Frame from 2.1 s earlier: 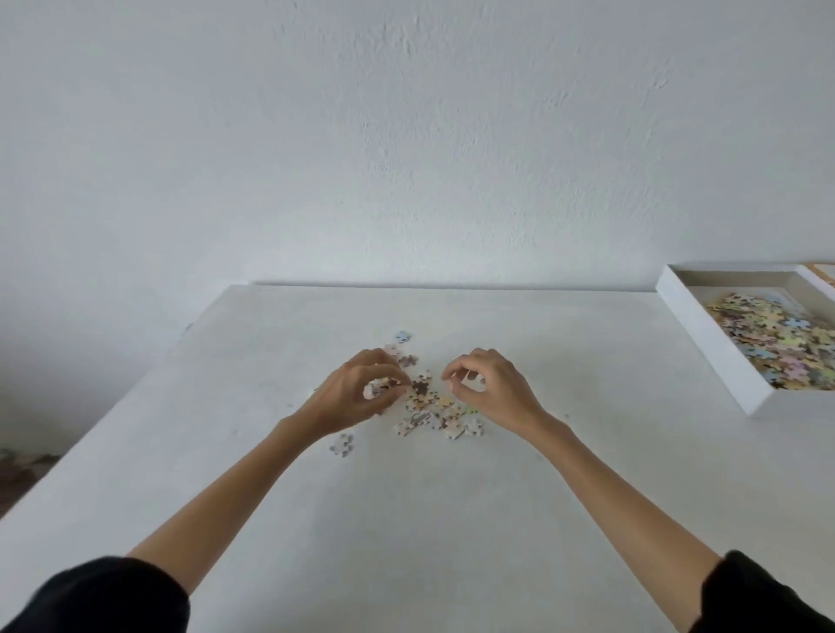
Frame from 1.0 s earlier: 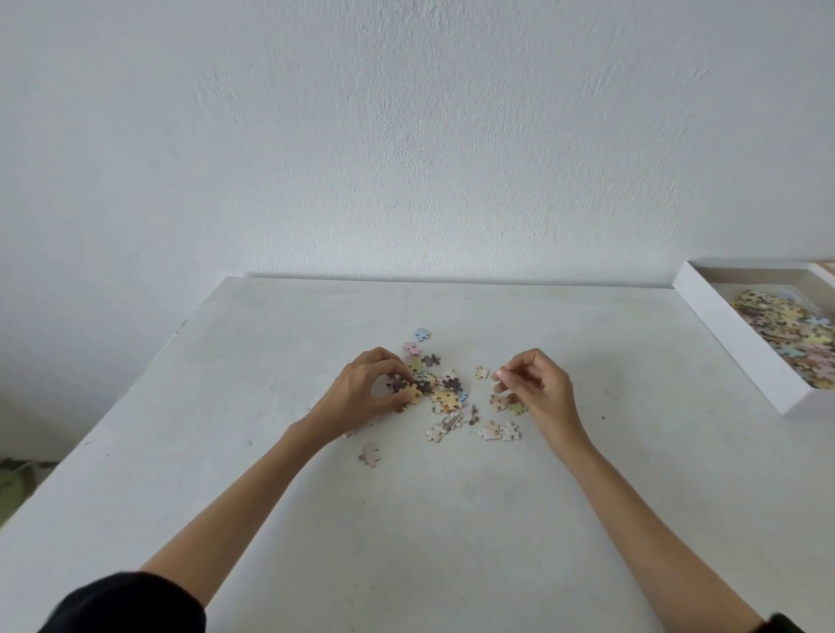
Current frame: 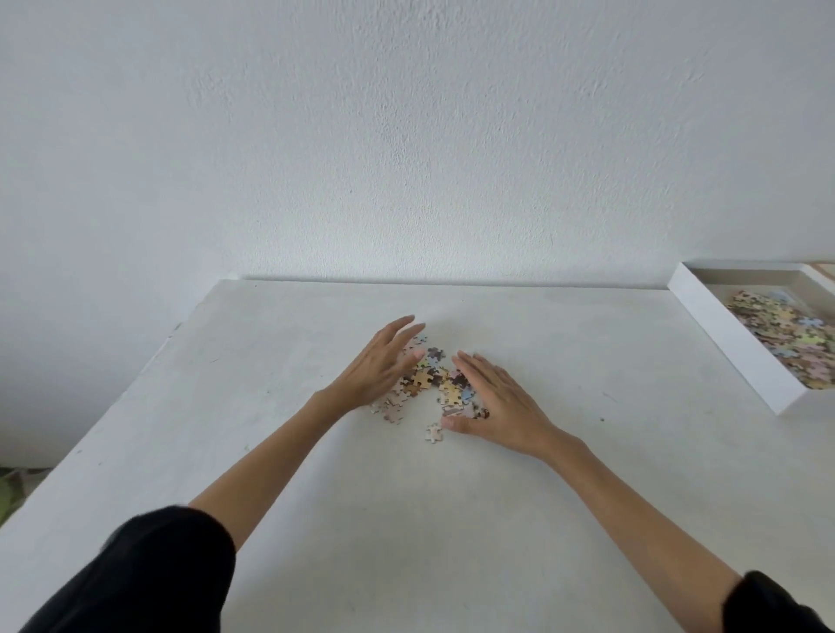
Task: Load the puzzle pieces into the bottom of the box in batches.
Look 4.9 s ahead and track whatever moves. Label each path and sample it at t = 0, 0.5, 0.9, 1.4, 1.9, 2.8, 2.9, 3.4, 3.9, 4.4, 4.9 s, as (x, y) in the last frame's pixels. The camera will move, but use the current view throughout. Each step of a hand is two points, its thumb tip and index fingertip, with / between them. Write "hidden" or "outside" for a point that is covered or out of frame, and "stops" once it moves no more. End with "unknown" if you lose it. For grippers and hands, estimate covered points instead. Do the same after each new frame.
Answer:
pile of colorful puzzle pieces: (436, 384) (440, 385) (427, 382) (430, 392) (444, 394) (443, 402) (441, 400) (448, 364) (535, 315) (756, 280) (781, 317)
left hand: (424, 349)/(425, 324) (422, 402)/(424, 346) (424, 426)/(401, 335) (426, 416)/(413, 337) (445, 432)/(440, 342) (436, 403)/(428, 391) (436, 397)/(427, 391) (444, 369)/(437, 371) (549, 320)/(542, 322) (802, 295)/(789, 295) outside
right hand: (442, 422)/(453, 353) (458, 454)/(466, 359) (438, 426)/(438, 339) (437, 428)/(428, 364) (453, 416)/(451, 354) (458, 401)/(457, 387) (455, 396)/(455, 384) (468, 359)/(464, 355) (585, 304)/(589, 301) (810, 259)/(817, 256) (814, 292)/(816, 282)

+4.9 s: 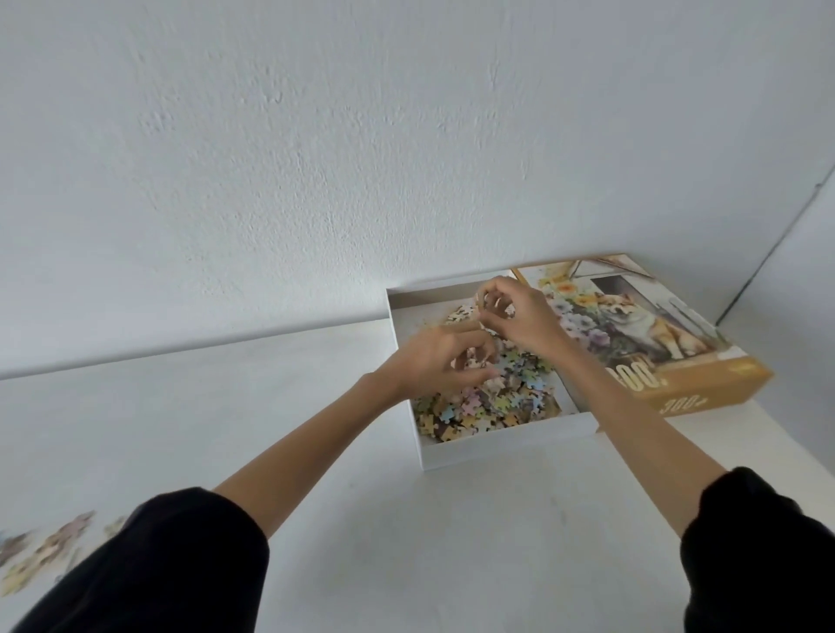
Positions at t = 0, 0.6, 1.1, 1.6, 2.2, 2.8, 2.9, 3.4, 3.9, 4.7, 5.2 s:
pile of colorful puzzle pieces: (483, 333) (474, 355) hidden hidden hidden hidden hidden hidden hidden hidden hidden
small handful of puzzle pieces: (46, 553) (46, 553) (46, 553) (46, 553) (46, 553) (81, 501) (110, 500) (109, 515) (136, 525) (78, 524) (147, 515)
left hand: (501, 369)/(489, 358) (471, 363)/(476, 363) (390, 368)/(406, 368) (73, 487)/(97, 483) outside outside outside outside outside outside outside
right hand: (477, 313)/(476, 303) (476, 335)/(468, 327) (419, 332)/(403, 310) (152, 425)/(122, 406) (20, 574)/(42, 533) (61, 499)/(57, 504) (95, 498)/(71, 503) (82, 522)/(50, 527) (85, 566)/(83, 536) (34, 531)/(61, 500) (88, 541)/(100, 519)

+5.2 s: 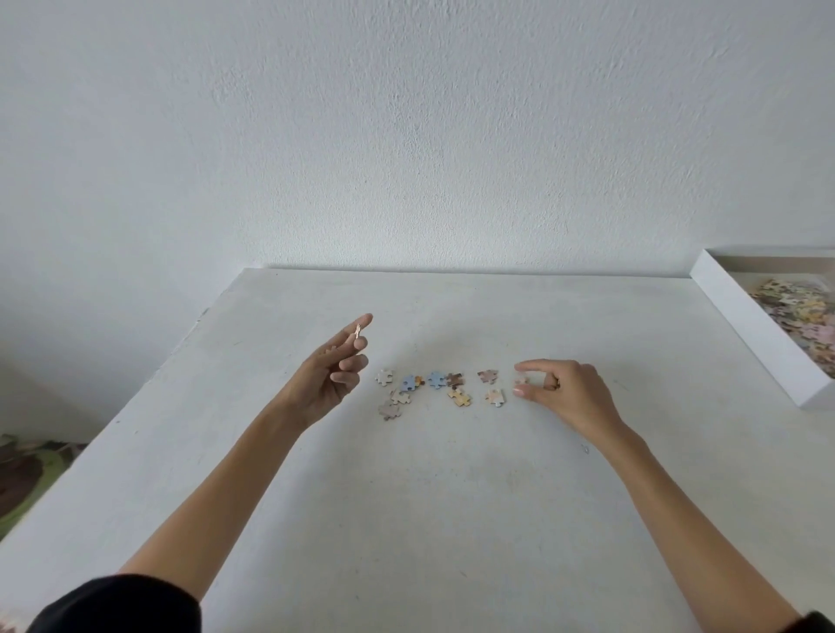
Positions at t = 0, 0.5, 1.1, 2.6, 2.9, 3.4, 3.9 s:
small handful of puzzle pieces: (346, 359) (344, 359) (363, 367) (389, 369) (392, 358) (388, 365) (395, 359)
small handful of puzzle pieces: (551, 381) (540, 373) (540, 382) (525, 375) (491, 379) (497, 373) (509, 383)
left hand: (358, 343)/(369, 323) (377, 350)/(370, 371) (387, 386)/(371, 375) (417, 381)/(400, 380) (407, 351)/(419, 350) (418, 370)/(422, 353) (417, 380)/(414, 373)
right hand: (513, 387)/(515, 375) (517, 376)/(520, 373) (511, 343)/(519, 365) (494, 343)/(503, 365) (452, 387)/(447, 362) (473, 351)/(481, 367) (479, 345)/(504, 369)

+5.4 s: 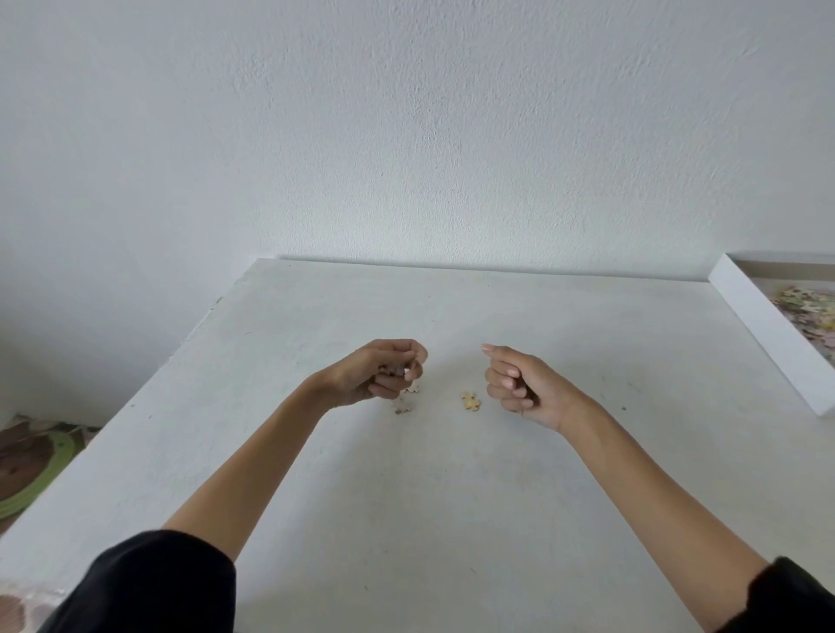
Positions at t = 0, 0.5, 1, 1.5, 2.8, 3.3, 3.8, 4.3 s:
small handful of puzzle pieces: (394, 371) (383, 362) (389, 368) (391, 356) (384, 386) (449, 357) (663, 347) outside
small handful of puzzle pieces: (523, 388) (505, 390) (504, 385) (547, 385) (515, 389) (548, 377) (777, 370) outside
left hand: (416, 359)/(421, 367) (413, 366)/(417, 374) (414, 392)/(409, 383) (393, 349)/(410, 347) (404, 412)/(387, 399) (463, 366)/(464, 369) (698, 360)/(680, 363) outside
right hand: (482, 348)/(512, 373) (464, 411)/(461, 384) (494, 375)/(476, 363) (517, 346)/(532, 372) (497, 377)/(483, 367) (529, 377)/(512, 382) (723, 359)/(736, 386) outside

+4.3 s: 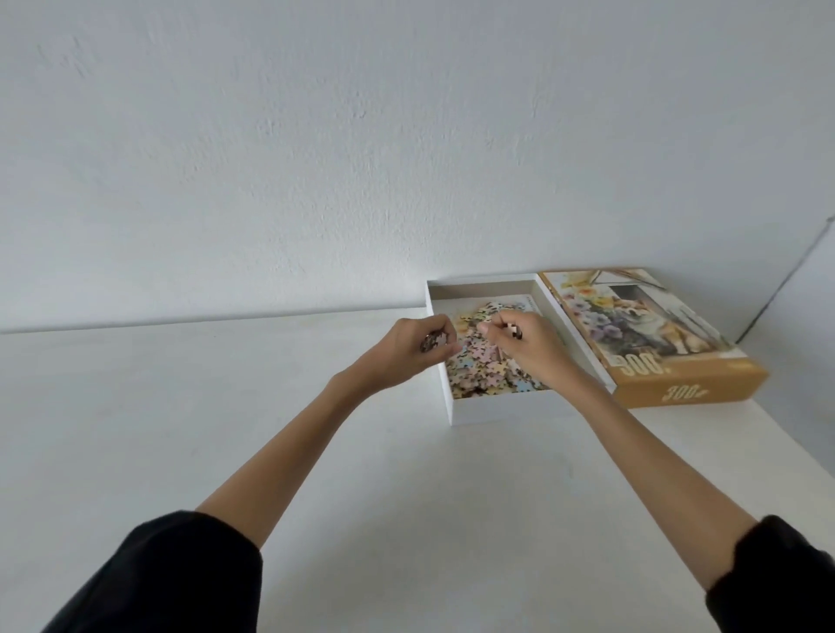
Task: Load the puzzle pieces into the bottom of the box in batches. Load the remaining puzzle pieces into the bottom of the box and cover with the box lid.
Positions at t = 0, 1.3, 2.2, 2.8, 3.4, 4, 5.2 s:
white puzzle box bottom: (506, 348) (506, 348) (506, 348) (506, 348) (506, 348) (506, 348) (479, 355)
left hand: (460, 345)/(450, 350) (498, 340)/(488, 311) (506, 371)/(480, 313) (486, 316)/(480, 299) (484, 321)/(470, 301) (490, 320)/(479, 305) (436, 308)/(435, 308)
right hand: (479, 325)/(486, 345) (507, 318)/(512, 298) (519, 302)/(525, 323) (510, 318)/(504, 315) (519, 323)/(500, 313) (505, 355)/(499, 324) (512, 336)/(507, 321)

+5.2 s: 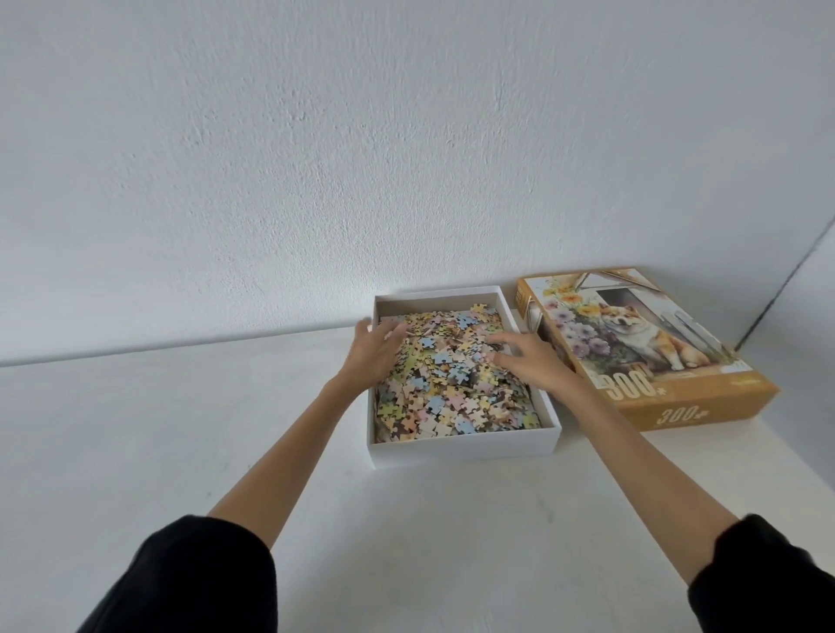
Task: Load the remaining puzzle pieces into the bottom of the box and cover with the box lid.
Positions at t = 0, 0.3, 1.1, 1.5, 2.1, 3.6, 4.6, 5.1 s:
white puzzle box bottom: (454, 375) (449, 370) (263, 454) (165, 547) (171, 555) (161, 519) stops
orange puzzle box lid with dog picture: (635, 339) (635, 339) (635, 339) (635, 339) (635, 339) (618, 345) (519, 311) (294, 369)
left hand: (401, 326)/(403, 325) (402, 343)/(411, 330) (173, 409)/(194, 388) (30, 527)/(87, 488) (67, 525)/(90, 496) (570, 324)/(555, 310) (457, 295)/(444, 265) (155, 362)/(178, 321)
right hand: (486, 355)/(482, 336) (483, 344)/(476, 315) (294, 427)/(298, 383) (181, 524)/(197, 469) (176, 538)/(192, 482) (627, 327)/(619, 305) (543, 303)/(562, 273) (266, 383)/(323, 331)

